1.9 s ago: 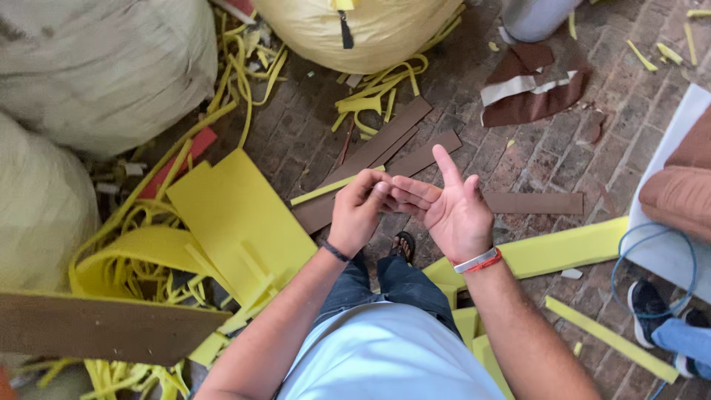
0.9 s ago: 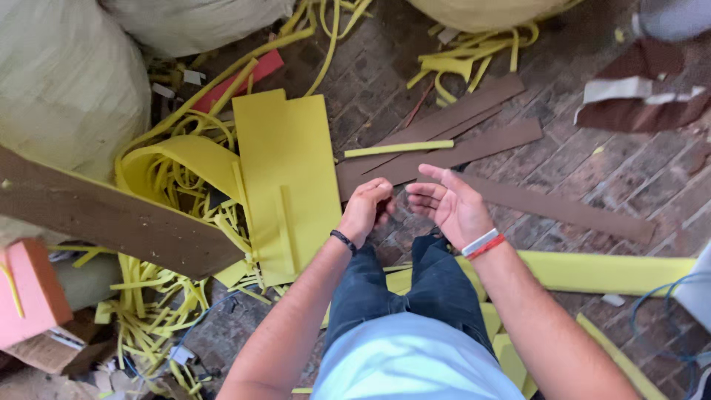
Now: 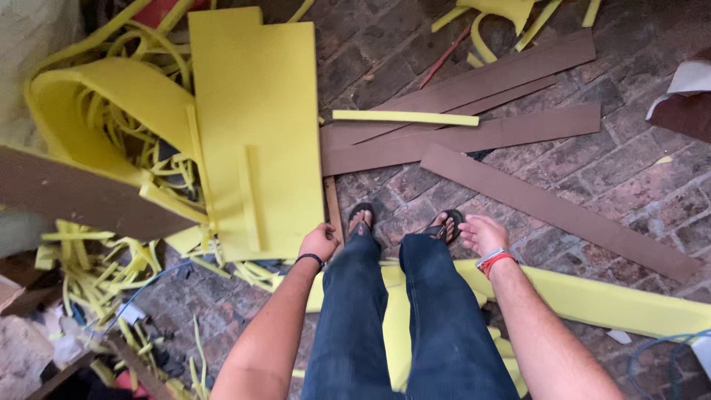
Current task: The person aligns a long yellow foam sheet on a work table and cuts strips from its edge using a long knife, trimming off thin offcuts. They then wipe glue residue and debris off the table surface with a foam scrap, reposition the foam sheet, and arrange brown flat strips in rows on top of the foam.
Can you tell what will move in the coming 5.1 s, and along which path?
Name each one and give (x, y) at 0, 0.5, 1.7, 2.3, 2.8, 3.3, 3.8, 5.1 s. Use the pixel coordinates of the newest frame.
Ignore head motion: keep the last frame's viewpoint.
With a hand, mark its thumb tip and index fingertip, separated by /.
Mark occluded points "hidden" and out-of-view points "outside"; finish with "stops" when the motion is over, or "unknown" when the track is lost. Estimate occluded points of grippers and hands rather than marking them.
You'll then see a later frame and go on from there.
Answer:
long brown flat strip: (561, 212) (561, 212) (599, 183) (620, 150) outside outside outside outside
long brown flat strip: (461, 138) (461, 138) (447, 156) (477, 158) outside hidden (39, 80) outside
long brown flat strip with a scored line: (444, 111) (444, 111) (448, 134) (479, 143) outside hidden hidden outside
long brown flat strip: (444, 96) (444, 96) (439, 120) (471, 136) outside hidden hidden outside
left hand: (339, 241)/(332, 229) (392, 171)/(395, 157) (394, 169)/(386, 124) (412, 165)/(406, 149) (570, 118)/(531, 87) unknown
right hand: (468, 220)/(466, 218) (440, 193)/(463, 166) (509, 162)/(538, 115) (584, 184)/(663, 132) outside unknown

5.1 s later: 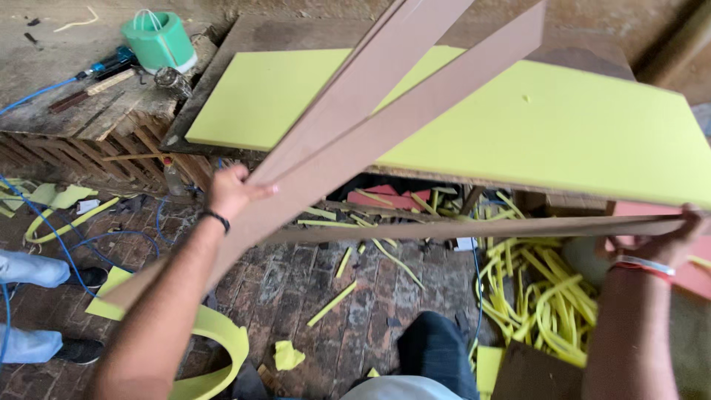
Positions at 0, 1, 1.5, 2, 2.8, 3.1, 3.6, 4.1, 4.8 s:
long brown flat strip: (478, 229) (367, 150) (367, 150) (367, 150) (367, 131) (346, 127) (335, 130) (339, 122) (339, 122)
long brown flat strip: (355, 150) (366, 135) (414, 159) (402, 164) (377, 150) (377, 150) (371, 153) (368, 146) (346, 91)
long brown flat strip with a scored line: (339, 106) (363, 44) (369, 38) (318, 42) (318, 42) (318, 42) (318, 42) (318, 42) (354, 68)
long brown flat strip: (322, 98) (350, 47) (353, 38) (305, 32) (305, 32) (305, 32) (305, 32) (305, 32) (336, 46)
left hand: (274, 188)/(251, 184) (314, 115)/(304, 107) (349, 111)/(340, 112) (333, 154)/(338, 123) (275, 157)/(261, 138) (233, 162)/(208, 148) (229, 196)/(224, 165) (237, 159)/(234, 140) (299, 131)/(302, 116)
right hand: (683, 205)/(669, 182) (448, 211)/(456, 215) (386, 161)/(419, 159) (390, 175)/(403, 151) (366, 184)/(371, 154) (352, 184)/(356, 153) (355, 159)/(371, 140) (364, 165)/(376, 149) (350, 155)/(363, 130)

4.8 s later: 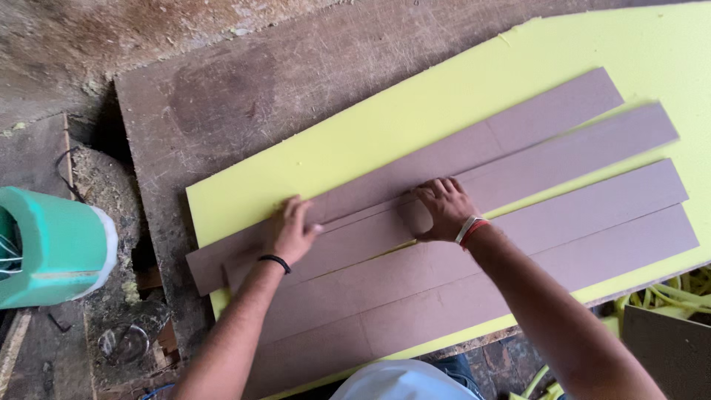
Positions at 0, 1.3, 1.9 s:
long brown flat strip: (417, 172) (417, 139) (417, 139)
left hand: (324, 228)/(310, 200) (322, 230)/(320, 212) (299, 301)/(291, 284)
right hand: (418, 236)/(414, 187) (398, 223)/(408, 192) (404, 233)/(402, 224)

